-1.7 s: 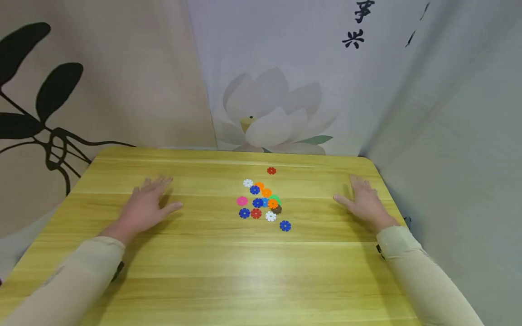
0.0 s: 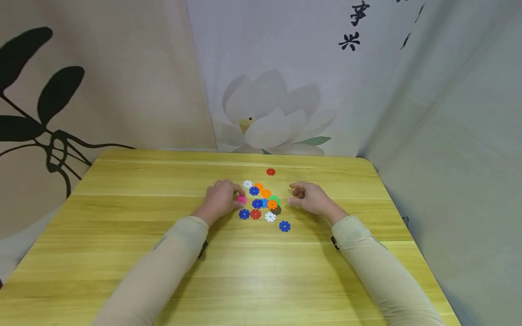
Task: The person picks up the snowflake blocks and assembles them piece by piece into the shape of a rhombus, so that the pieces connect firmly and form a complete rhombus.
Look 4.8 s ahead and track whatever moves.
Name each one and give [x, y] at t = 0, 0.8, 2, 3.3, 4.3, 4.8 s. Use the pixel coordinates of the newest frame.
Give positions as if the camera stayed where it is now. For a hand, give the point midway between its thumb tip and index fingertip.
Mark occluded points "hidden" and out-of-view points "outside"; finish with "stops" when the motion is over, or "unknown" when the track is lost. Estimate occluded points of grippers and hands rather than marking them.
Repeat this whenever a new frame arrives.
pink snowflake block: [242, 200] [246, 189] [250, 188] [253, 188] [247, 189] [247, 188]
orange snowflake block: [272, 205] [271, 204] [258, 188] stops
brown snowflake block: [277, 211] [277, 211] [277, 211] [277, 211] [276, 192] [266, 188]
left hand: [240, 202] [239, 185] stops
right hand: [284, 193] [265, 202] [256, 187] [256, 187] [272, 194] [263, 186]

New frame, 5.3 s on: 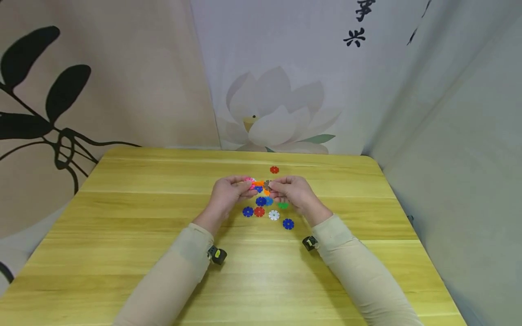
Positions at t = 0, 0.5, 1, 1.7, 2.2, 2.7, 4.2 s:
pink snowflake block: [250, 183] [248, 183] [249, 183] [250, 194] [244, 195] [243, 198] [242, 202]
orange snowflake block: [259, 184] [257, 184] [257, 184] [256, 190] [250, 191] [251, 193] [249, 197]
brown snowflake block: [268, 186] [267, 186] [266, 185] [263, 190] [258, 189] [257, 189] [256, 194]
green snowflake block: hidden hidden hidden hidden [279, 198] [280, 197] [263, 193]
left hand: [246, 180] [245, 180] [245, 182] [251, 185] [249, 183] [249, 184] [250, 191]
right hand: [265, 184] [263, 184] [262, 184] [260, 187] [276, 195] [274, 199] [261, 193]

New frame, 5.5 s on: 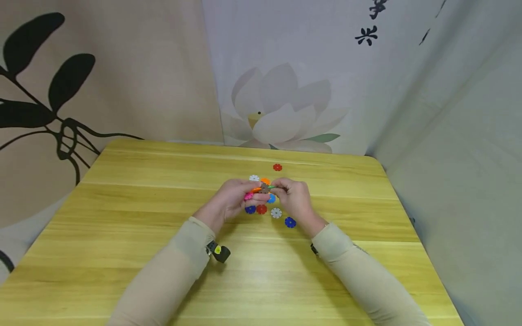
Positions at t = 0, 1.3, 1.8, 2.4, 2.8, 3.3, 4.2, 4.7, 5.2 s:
green snowflake block: [286, 204] [286, 204] [286, 204] hidden hidden hidden [285, 204] [279, 194] [273, 187]
right hand: [265, 188] [269, 180] [269, 182] [268, 183] [266, 184] [262, 184] [281, 204] [275, 196] [270, 185]

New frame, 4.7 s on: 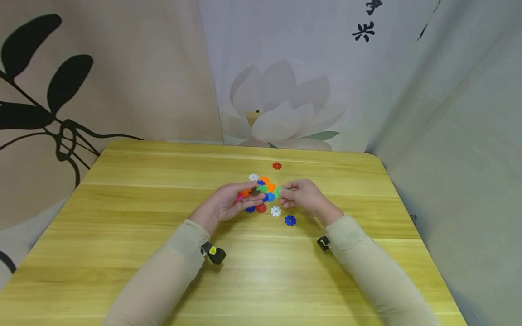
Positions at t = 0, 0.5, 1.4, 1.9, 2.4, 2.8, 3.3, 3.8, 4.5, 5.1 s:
pink snowflake block: [241, 197] [241, 196] hidden hidden [237, 197] [241, 199] [247, 218] [242, 212] stops
orange snowflake block: [246, 194] [247, 193] [246, 195] [245, 193] [244, 192] [249, 195] [252, 209] [245, 203] stops
brown snowflake block: [254, 191] [254, 192] hidden hidden [252, 192] [257, 194] [257, 202] [249, 195] stops
green snowflake block: [262, 188] [262, 188] [263, 188] [261, 189] [259, 190] [263, 189] [260, 196] [250, 188] stops
green snowflake block: [278, 193] [272, 185] [268, 187] [266, 188] [265, 189] [268, 185] [265, 190] [254, 182] stops
dark blue snowflake block: hidden hidden [264, 198] [264, 198] [264, 198] [264, 198] [264, 198] [265, 197] [270, 177] [268, 178]
right hand: [274, 194] [269, 184] [266, 185] [263, 187] [263, 189] [266, 182] [260, 184] [260, 196] [265, 176] [263, 176]

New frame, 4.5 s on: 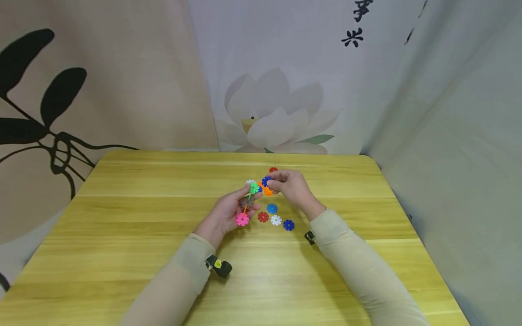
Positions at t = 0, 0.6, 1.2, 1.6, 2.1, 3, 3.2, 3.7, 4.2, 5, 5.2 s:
pink snowflake block: [242, 219] [242, 219] [242, 221] [243, 224] [244, 228] [243, 231] [245, 234] [246, 230] stops
orange snowflake block: [245, 210] [244, 210] [245, 211] [245, 214] [244, 218] [242, 221] [246, 223] [247, 220] stops
brown snowflake block: [249, 203] [248, 202] [246, 204] [248, 208] [243, 209] [242, 212] [248, 213] [250, 211] stops
green snowflake block: [250, 195] [250, 193] [250, 196] [250, 198] [247, 202] [245, 204] [251, 206] [253, 203] stops
green snowflake block: [254, 188] [254, 187] [254, 191] [255, 192] [251, 195] [249, 198] [255, 201] [257, 198] [254, 191] stops
dark blue snowflake block: [267, 182] [265, 182] [260, 186] [258, 189] [257, 189] [256, 190] [259, 194] [266, 185] [263, 185] stops
right hand: [262, 181] [260, 181] [255, 184] [255, 186] [259, 185] [261, 198] [253, 194] [261, 185] [259, 182] [259, 188] [257, 186]

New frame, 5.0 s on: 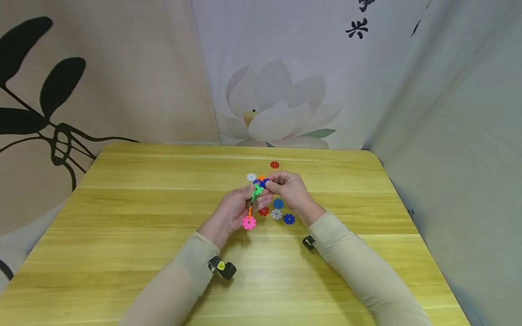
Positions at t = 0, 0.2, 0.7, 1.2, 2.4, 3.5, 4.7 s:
brown snowflake block: [251, 205] [250, 202] [246, 201] [244, 202] [245, 202] [240, 203] [243, 206]
green snowflake block: [254, 196] [253, 194] [247, 193] [244, 195] [247, 194] [242, 196] [245, 198]
green snowflake block: [259, 190] [257, 187] [251, 186] [248, 189] [252, 188] [245, 190] [248, 191]
dark blue snowflake block: [265, 184] [263, 181] [272, 176] [270, 196] [270, 196] [270, 198] [262, 179]
orange snowflake block: [268, 188] [268, 188] [268, 188] [269, 182] [258, 181] [250, 182] [254, 184]
left hand: [255, 184] [253, 182] [248, 183] [244, 184] [248, 183] [244, 180] [248, 182]
right hand: [259, 182] [258, 181] [267, 176] [262, 184] [255, 182] [263, 199] [257, 176]

